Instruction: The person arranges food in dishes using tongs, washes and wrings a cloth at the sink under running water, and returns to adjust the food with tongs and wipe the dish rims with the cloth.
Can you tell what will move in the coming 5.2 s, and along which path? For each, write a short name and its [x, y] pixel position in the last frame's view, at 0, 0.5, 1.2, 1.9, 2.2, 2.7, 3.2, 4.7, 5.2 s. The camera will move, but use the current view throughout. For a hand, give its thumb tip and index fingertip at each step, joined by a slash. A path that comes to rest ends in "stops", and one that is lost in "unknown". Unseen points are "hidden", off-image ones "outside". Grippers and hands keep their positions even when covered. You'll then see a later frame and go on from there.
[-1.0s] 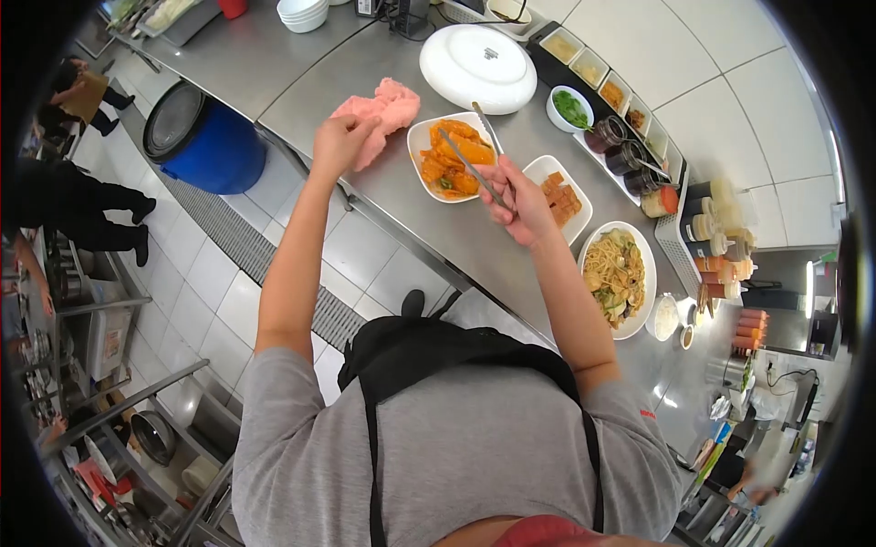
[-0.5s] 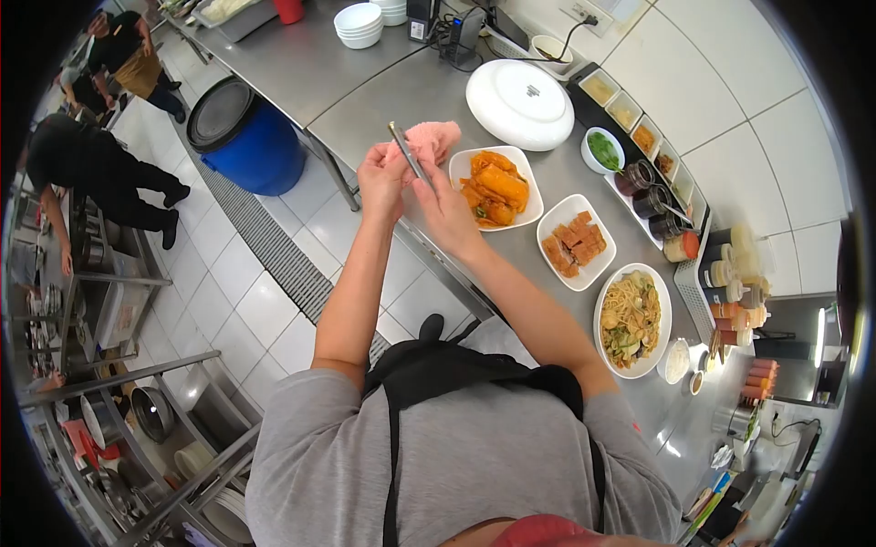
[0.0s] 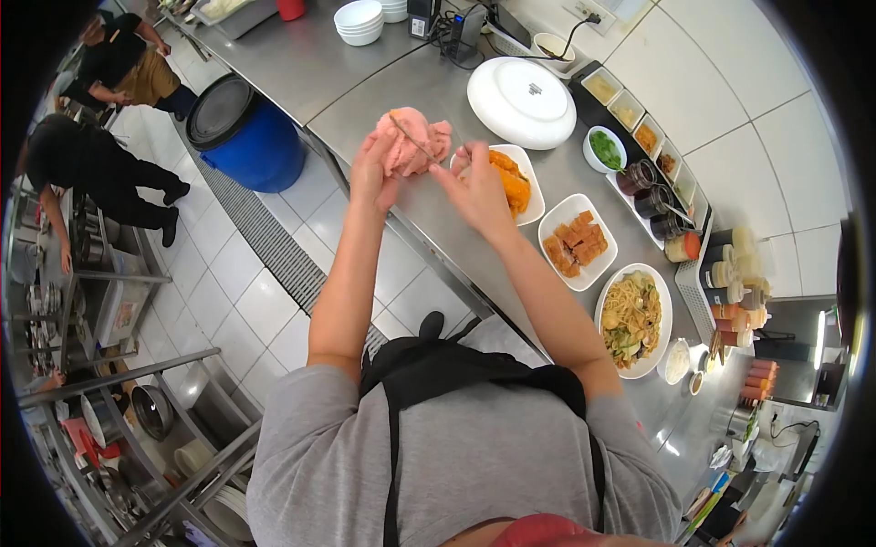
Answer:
metal tongs: [418, 144] [417, 147] [628, 137] hidden hidden hidden hidden hidden hidden
pink cloth: [411, 141] [418, 142] [407, 141] [426, 186] [415, 249] [497, 285] [509, 253] [484, 232] [482, 214]
square white dish of orange sauced food: [501, 185] [501, 185] [501, 185] [501, 185] [501, 185] [501, 185] [469, 177] [438, 161] [439, 162]
left hand: [386, 129]/[394, 122] [399, 136]/[396, 127] [365, 128]/[364, 122] [400, 162]/[399, 162] [357, 233]/[363, 222] [433, 154]/[438, 147] [447, 140]/[462, 143] [408, 133]/[416, 144] [407, 137]/[415, 148]
right hand: [441, 164]/[460, 151] [436, 180]/[440, 167] [629, 148]/[643, 142] [440, 222]/[450, 213] [452, 267]/[461, 267] [531, 273]/[514, 267] [529, 212]/[531, 208] [474, 194]/[480, 200] [462, 210]/[458, 204]

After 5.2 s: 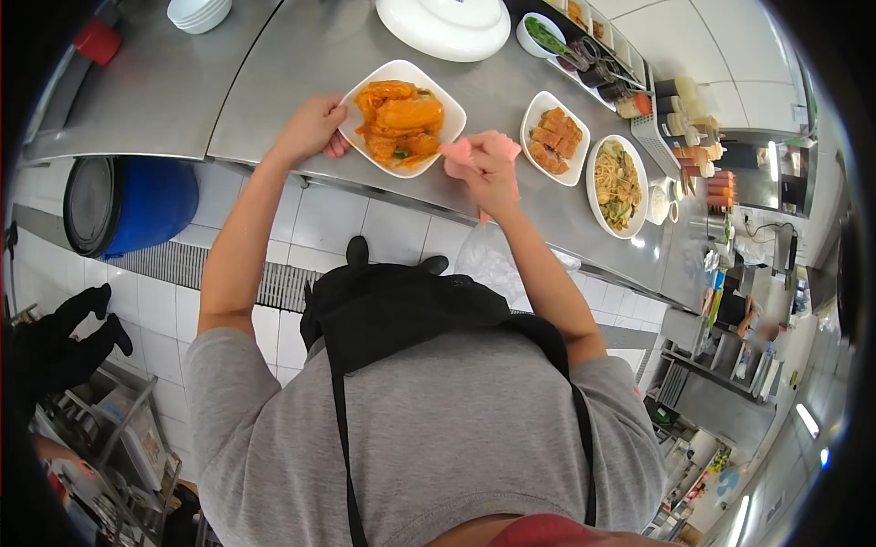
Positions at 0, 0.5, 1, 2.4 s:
pink cloth: [482, 161] [488, 174] stops
left hand: [346, 106]/[357, 112] [368, 153]/[368, 139] [374, 158]/[374, 144] [364, 148]/[359, 135]
right hand: [457, 164]/[451, 160] [473, 140]/[465, 139] [469, 160]/[460, 156] [488, 175]/[497, 177]

